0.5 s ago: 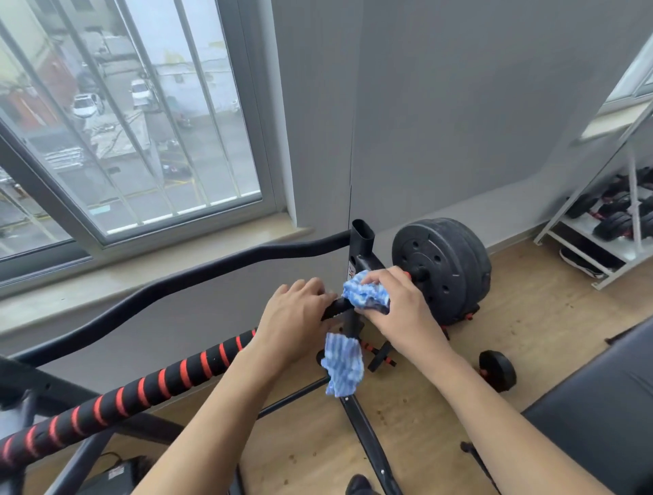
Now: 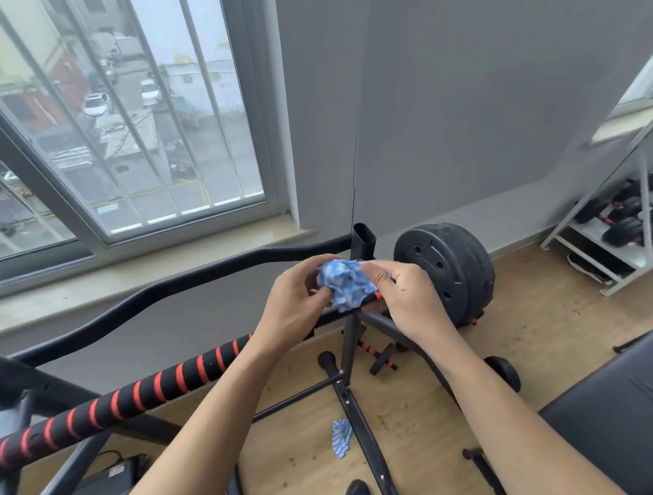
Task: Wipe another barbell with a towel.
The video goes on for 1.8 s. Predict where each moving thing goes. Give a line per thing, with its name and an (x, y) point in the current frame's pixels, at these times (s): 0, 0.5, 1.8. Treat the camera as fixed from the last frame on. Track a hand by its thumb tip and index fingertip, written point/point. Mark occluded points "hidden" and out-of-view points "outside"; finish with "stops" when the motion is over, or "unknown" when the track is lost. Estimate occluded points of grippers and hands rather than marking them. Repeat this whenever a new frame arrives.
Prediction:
blue and white striped cloth: (346, 283) (364, 260) (335, 246)
left hand: (329, 287)/(340, 261) (336, 294)/(344, 264) (313, 243)/(315, 233)
right hand: (367, 263)/(353, 266) (407, 217)/(390, 232) (369, 188)/(365, 197)

